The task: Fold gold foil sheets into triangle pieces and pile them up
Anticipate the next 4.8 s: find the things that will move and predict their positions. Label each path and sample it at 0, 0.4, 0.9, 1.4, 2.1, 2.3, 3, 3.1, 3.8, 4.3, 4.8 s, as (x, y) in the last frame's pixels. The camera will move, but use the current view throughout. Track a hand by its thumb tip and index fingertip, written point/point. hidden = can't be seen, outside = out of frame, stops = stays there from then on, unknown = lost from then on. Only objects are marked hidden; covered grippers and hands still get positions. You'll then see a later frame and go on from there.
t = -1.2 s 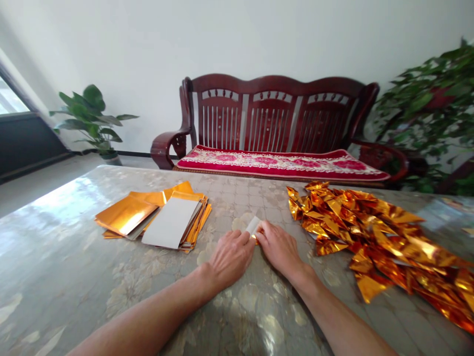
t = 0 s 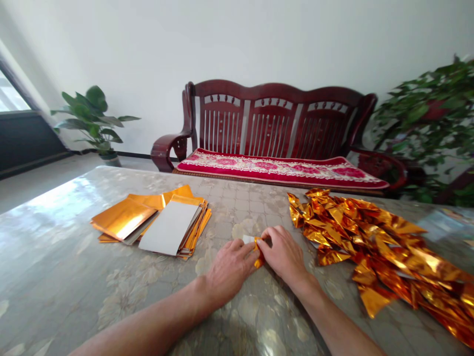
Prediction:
folded gold foil sheet: (254, 250) (254, 251) (254, 252) (254, 258) stops
left hand: (257, 265)/(260, 257) (256, 267)/(258, 257) (254, 266)/(256, 255) (256, 267)/(254, 253) (254, 267)/(252, 257) (255, 268)/(253, 256) (255, 267)/(252, 255) (255, 268)/(252, 256) (253, 267)/(250, 252) (253, 265)/(250, 248) (255, 266)/(256, 250)
right hand: (262, 239)/(264, 240) (260, 241)/(259, 238) (260, 243)/(257, 243) (260, 246)/(253, 244) (258, 248)/(255, 252) (258, 248)/(255, 253) (257, 250)/(252, 252) (257, 251)/(250, 250) (256, 251)/(247, 246) (260, 251)/(252, 228) (261, 251)/(253, 227)

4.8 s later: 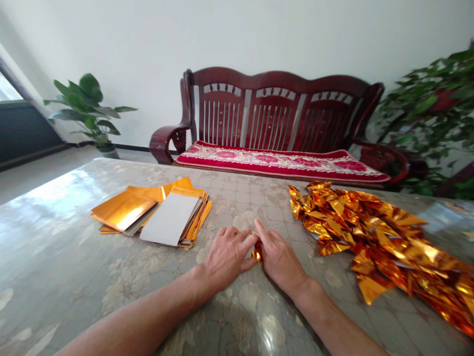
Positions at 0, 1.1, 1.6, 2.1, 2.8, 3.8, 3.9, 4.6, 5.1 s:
folded gold foil sheet: (256, 250) (256, 249) (254, 248) (248, 236) (246, 236) (249, 235) (249, 236) (247, 241) (246, 235)
left hand: (256, 257)/(257, 241) (256, 257)/(254, 245) (257, 272)/(254, 260) (241, 252)/(246, 249) (256, 275)/(252, 244) (243, 250)/(247, 248) (242, 248)/(245, 248) (239, 239)/(234, 233) (239, 234)/(236, 234)
right hand: (262, 242)/(254, 219) (269, 245)/(256, 242) (267, 248)/(255, 249) (260, 245)/(251, 249) (265, 245)/(251, 244) (263, 233)/(259, 234) (260, 233)/(260, 231) (258, 234)/(261, 227) (259, 232)/(263, 233)

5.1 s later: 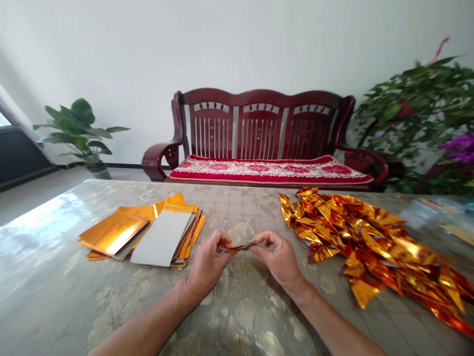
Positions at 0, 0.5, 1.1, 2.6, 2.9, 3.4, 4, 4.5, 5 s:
folded gold foil sheet: (238, 248) (237, 253) (243, 245) (245, 260) (246, 261) (245, 262) (245, 256) stops
left hand: (232, 248)/(229, 247) (223, 244)/(224, 252) (237, 247)/(226, 243) (235, 252)/(237, 253) (238, 256)/(238, 258) (241, 265)/(236, 258) (237, 254)/(233, 248) (234, 248)/(234, 253) (230, 250)/(229, 256)
right hand: (252, 244)/(255, 244) (255, 249)/(256, 255) (254, 245)/(259, 246) (253, 256)/(254, 251) (253, 255)/(252, 250) (251, 258)/(251, 251) (255, 252)/(253, 251) stops

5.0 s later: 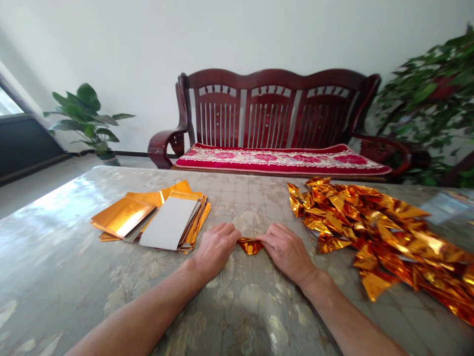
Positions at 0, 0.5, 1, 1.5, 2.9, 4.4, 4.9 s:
folded gold foil sheet: (250, 245) (252, 248) (251, 248) (249, 248) (252, 254) (250, 255) (250, 257)
left hand: (236, 238)/(234, 243) (247, 246)/(242, 244) (245, 247)/(240, 251) (239, 242)/(234, 243) (248, 243)/(247, 250) (248, 242)/(255, 247) (243, 244)/(246, 250)
right hand: (261, 239)/(256, 241) (258, 243)/(259, 243) (259, 244)/(260, 247) (259, 242)/(263, 246) (255, 246)/(257, 254) (249, 240)/(249, 234) (253, 238)/(254, 241)

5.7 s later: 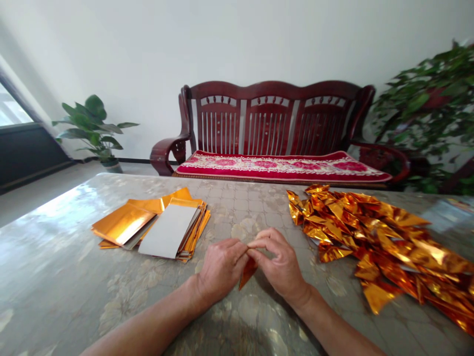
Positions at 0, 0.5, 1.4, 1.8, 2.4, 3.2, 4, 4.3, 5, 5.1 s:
folded gold foil sheet: (247, 267) (249, 269) (254, 244) (256, 241) (253, 242) (248, 251) (248, 256) (256, 245) stops
left hand: (245, 250)/(243, 261) (251, 252)/(247, 265) (249, 245)/(243, 234) (245, 240)/(240, 228) (243, 240)/(246, 240) (249, 241)/(250, 248) (251, 243)/(252, 250) (244, 236)/(253, 233) (246, 248)/(249, 249) (244, 246)/(247, 249)
right hand: (251, 246)/(248, 247) (257, 241)/(255, 249) (254, 238)/(255, 241) (259, 236)/(258, 236) (259, 237)/(265, 251) (262, 231)/(257, 238) (254, 237)/(254, 245) (264, 229)/(264, 237) stops

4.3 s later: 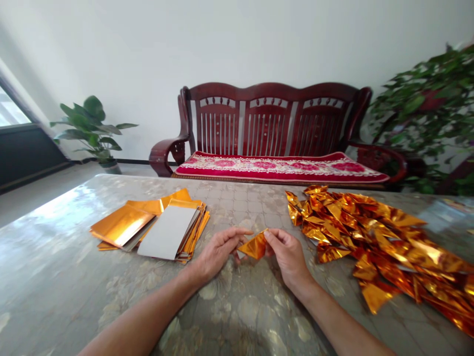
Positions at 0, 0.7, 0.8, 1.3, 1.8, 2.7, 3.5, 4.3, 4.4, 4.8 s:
left hand: (243, 237)/(252, 234) (245, 249)/(248, 250) (243, 247)/(246, 250) (243, 240)/(237, 238) (244, 235)/(235, 236) (238, 238)/(232, 233) (238, 242)/(233, 239) (240, 244)/(234, 233) (239, 244)/(234, 234) (235, 245)/(239, 244)
right hand: (264, 230)/(263, 238) (266, 230)/(264, 237) (266, 230)/(264, 236) (262, 233)/(262, 237) (259, 237)/(262, 235) (261, 238)/(260, 243) (257, 241)/(261, 245) (258, 241)/(260, 239) (259, 242)/(260, 240) (258, 245)/(255, 248)

